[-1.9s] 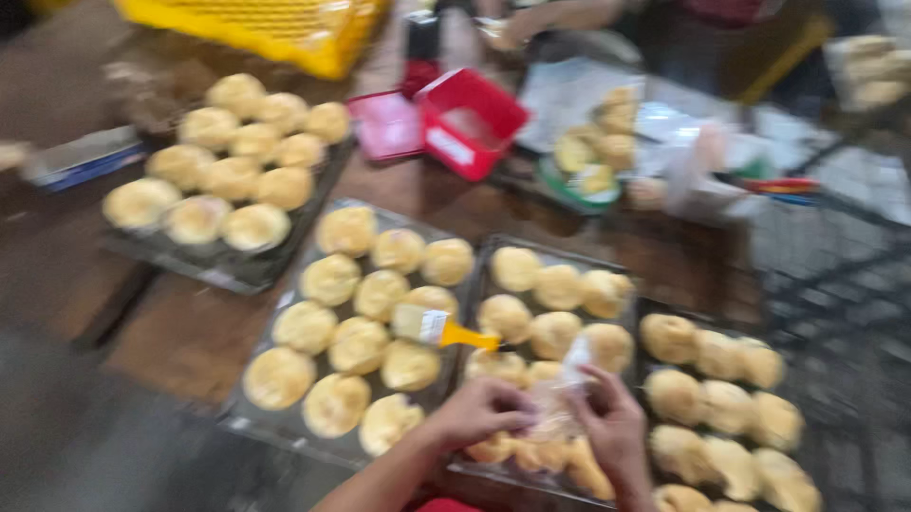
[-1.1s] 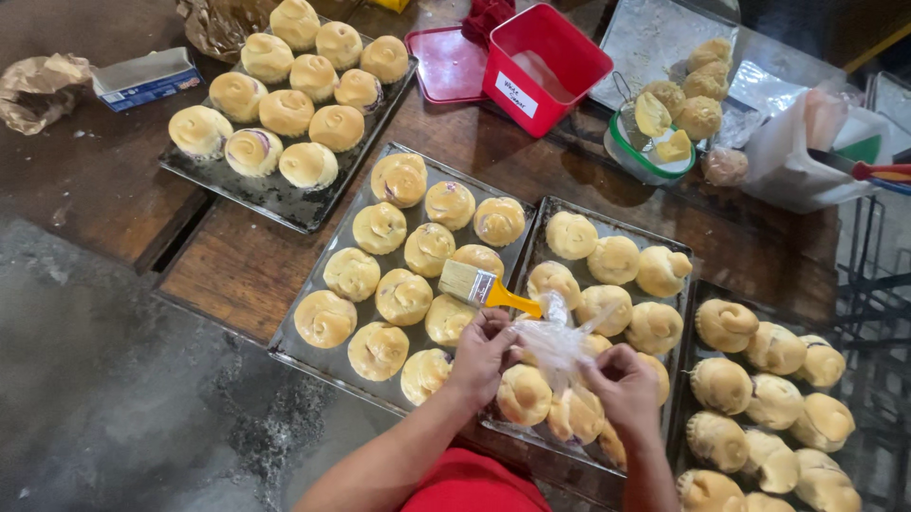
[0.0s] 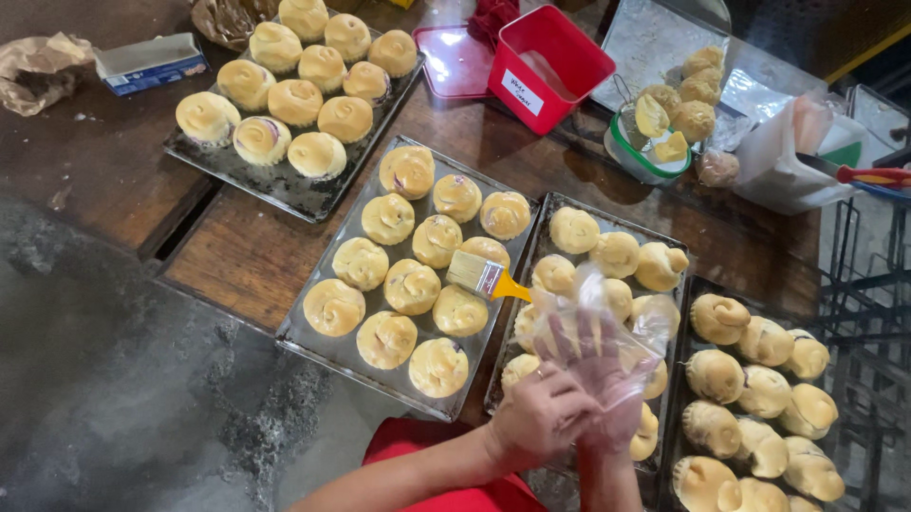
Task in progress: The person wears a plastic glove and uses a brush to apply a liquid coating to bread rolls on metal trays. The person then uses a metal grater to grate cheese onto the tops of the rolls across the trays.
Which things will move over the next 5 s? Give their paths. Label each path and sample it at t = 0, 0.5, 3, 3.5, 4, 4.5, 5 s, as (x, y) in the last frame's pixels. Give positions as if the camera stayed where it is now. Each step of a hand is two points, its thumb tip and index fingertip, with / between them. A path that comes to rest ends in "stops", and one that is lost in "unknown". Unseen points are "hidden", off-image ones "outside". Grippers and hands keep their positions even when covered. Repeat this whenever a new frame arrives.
large yellow cheese block: (652, 115) (652, 115) (643, 133) (677, 135) (722, 168) (656, 205) (538, 207)
small metal hand grater: (631, 125) (631, 125) (631, 125) (631, 125) (636, 171) (574, 169) (482, 183)
left hand: (592, 413)/(593, 408) (591, 437)/(593, 425) (510, 280)/(509, 267) (607, 152)/(627, 131) (606, 154)/(604, 149) (549, 203)/(540, 200) (455, 205)/(454, 208)
right hand: (659, 362)/(605, 320) (662, 356)/(597, 296) (629, 164)/(629, 124) (670, 134)/(664, 124) (732, 168)/(709, 158) (678, 201)/(652, 197) (543, 212)/(549, 191)

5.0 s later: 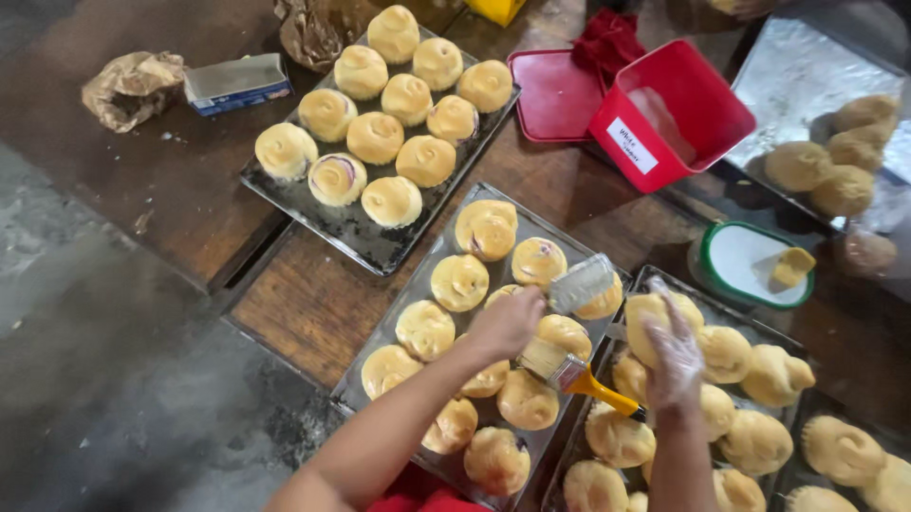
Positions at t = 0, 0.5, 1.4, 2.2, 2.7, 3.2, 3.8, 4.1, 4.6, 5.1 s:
large yellow cheese block: (646, 327) (588, 300) (585, 296) (609, 300) (589, 299) (607, 293) (612, 289) (613, 295) (615, 275) (614, 270)
small metal hand grater: (579, 284) (573, 294) (579, 282) (583, 291) (587, 285) (576, 280) (590, 281) (595, 296) (577, 257) (541, 224)
left hand: (541, 300)/(539, 298) (552, 306)/(550, 305) (558, 292)/(555, 294) (555, 294)/(552, 293) (560, 285)/(555, 285) (558, 278)/(555, 278) (563, 280)/(559, 280) (560, 285)/(557, 284) (554, 272)/(551, 270) (540, 258)/(537, 259)
right hand: (650, 326)/(662, 297) (589, 310)/(597, 290) (580, 315)/(586, 291) (595, 312)/(604, 288) (588, 315)/(596, 281) (592, 298)/(606, 272) (596, 299)/(612, 272) (593, 302)/(606, 273) (598, 282)/(621, 255) (588, 275)/(606, 260)

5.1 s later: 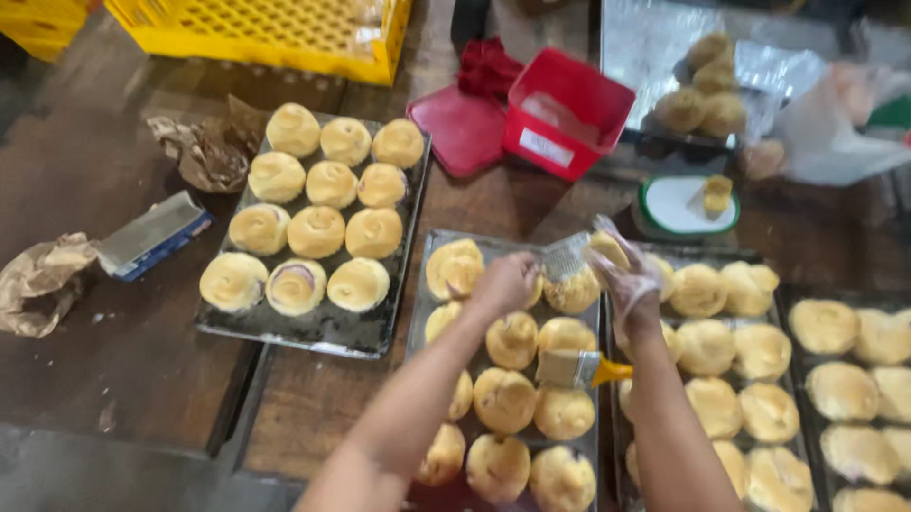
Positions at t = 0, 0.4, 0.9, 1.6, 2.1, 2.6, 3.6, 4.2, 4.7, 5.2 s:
large yellow cheese block: (608, 252) (536, 267) (542, 261) (525, 258) (512, 256) (536, 254) (550, 256) (577, 238) (561, 242) (481, 253)
small metal hand grater: (564, 257) (508, 269) (508, 264) (501, 273) (493, 268) (505, 272) (511, 264) (516, 254) (508, 258) (454, 250)
left hand: (538, 270)/(533, 272) (489, 279)/(488, 278) (484, 275)/(481, 276) (487, 278)/(486, 278) (484, 273)/(484, 272) (485, 274)/(485, 271) (493, 275)/(492, 273) (485, 272)/(481, 269) (481, 267)/(479, 270) (439, 271)/(437, 273)
right hand: (589, 267)/(595, 246) (523, 283)/(532, 254) (523, 270)/(543, 237) (509, 268)/(530, 230) (501, 270)/(518, 231) (517, 263)/(535, 234) (527, 267)/(539, 256) (544, 240)/(567, 220) (544, 246)/(552, 236) (476, 267)/(479, 237)

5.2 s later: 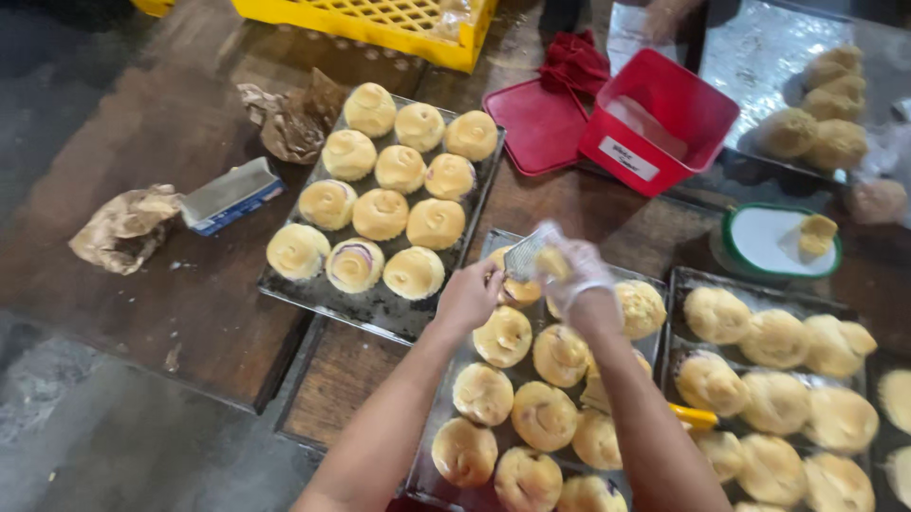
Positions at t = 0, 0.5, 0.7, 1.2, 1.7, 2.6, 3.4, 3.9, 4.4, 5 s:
large yellow cheese block: (552, 263) (527, 255) (538, 247) (530, 253) (526, 264) (548, 254) (524, 250) (545, 250) (494, 334) (509, 304)
small metal hand grater: (524, 256) (503, 259) (505, 261) (506, 266) (506, 272) (511, 274) (500, 259) (508, 268) (483, 347) (482, 342)
left hand: (506, 275)/(502, 277) (487, 280)/(485, 281) (486, 279)/(483, 281) (486, 279)/(484, 282) (489, 286)/(486, 288) (488, 285)/(486, 285) (490, 274)/(487, 274) (491, 273)/(486, 272) (479, 345)/(475, 345) (464, 361)/(463, 360)
right hand: (545, 277)/(553, 247) (514, 269)/(513, 245) (520, 258)/(520, 232) (515, 262)/(510, 231) (513, 274)/(516, 247) (526, 248)/(539, 221) (514, 251)/(527, 214) (518, 252)/(544, 212) (491, 328)/(508, 297) (486, 304)/(508, 280)

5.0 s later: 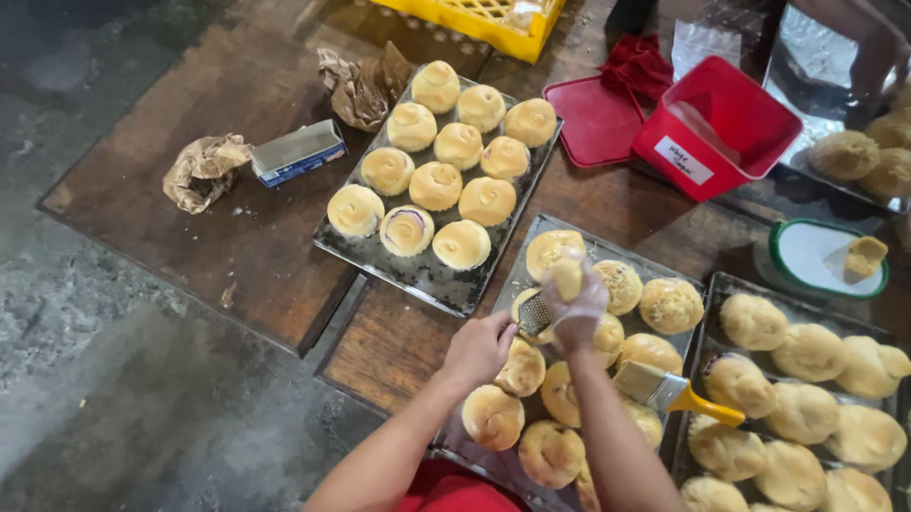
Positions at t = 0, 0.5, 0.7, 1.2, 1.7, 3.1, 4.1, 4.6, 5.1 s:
large yellow cheese block: (565, 279) (554, 270) (583, 280) (538, 300) (531, 300) (575, 283) (576, 293) (595, 282) (669, 333)
small metal hand grater: (534, 313) (529, 310) (539, 305) (521, 313) (522, 311) (537, 311) (542, 299) (552, 297) (565, 273)
left hand: (515, 328)/(512, 328) (510, 322)/(506, 323) (509, 321)/(505, 321) (507, 315)/(506, 312) (506, 318)/(506, 315) (505, 321)/(501, 321) (513, 310)/(511, 308) (514, 306)/(512, 305) (522, 297)/(521, 296)
right hand: (543, 277)/(567, 256) (547, 269)/(577, 245) (558, 281)/(595, 264) (528, 294)/(560, 267) (539, 295)/(575, 276) (563, 277)/(600, 259) (552, 294)/(591, 275) (581, 284)/(620, 270) (720, 341)/(698, 314)

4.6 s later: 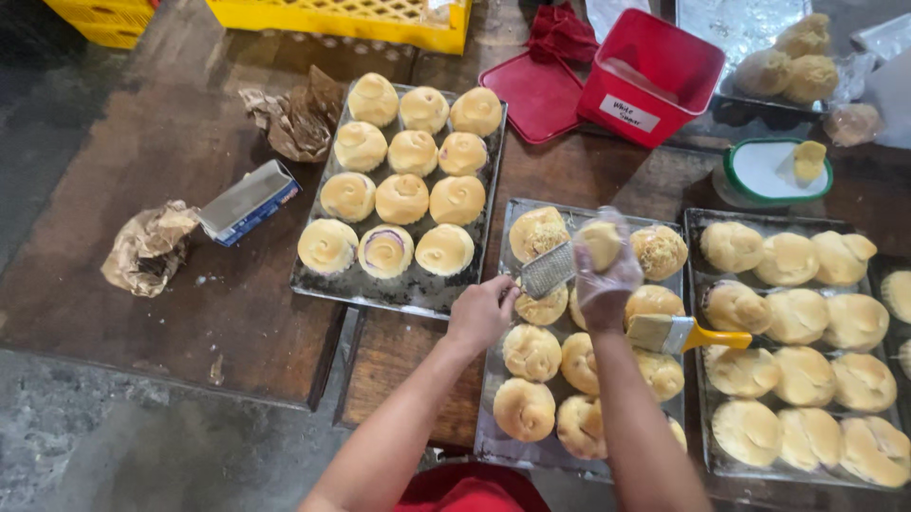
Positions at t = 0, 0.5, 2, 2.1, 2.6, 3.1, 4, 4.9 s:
large yellow cheese block: (599, 245) (671, 273) (741, 335) (751, 371) (715, 414) (767, 426) stops
small metal hand grater: (548, 270) (555, 245) (602, 293) (599, 296) (597, 298) (611, 288) (609, 297) (624, 289)
left hand: (516, 289)/(513, 289) (521, 278)/(519, 278) (570, 321)/(566, 323) (570, 322)/(566, 323) (569, 325)/(564, 327) (579, 322)/(573, 320) (593, 317)/(583, 318) (586, 315)/(577, 317)
right hand: (573, 251)/(605, 227) (710, 266)/(682, 248) (714, 329)/(716, 312) (729, 356)/(727, 337) (692, 400)/(696, 370) (605, 338)/(590, 303) (628, 321)/(609, 289) (609, 329)/(598, 286)

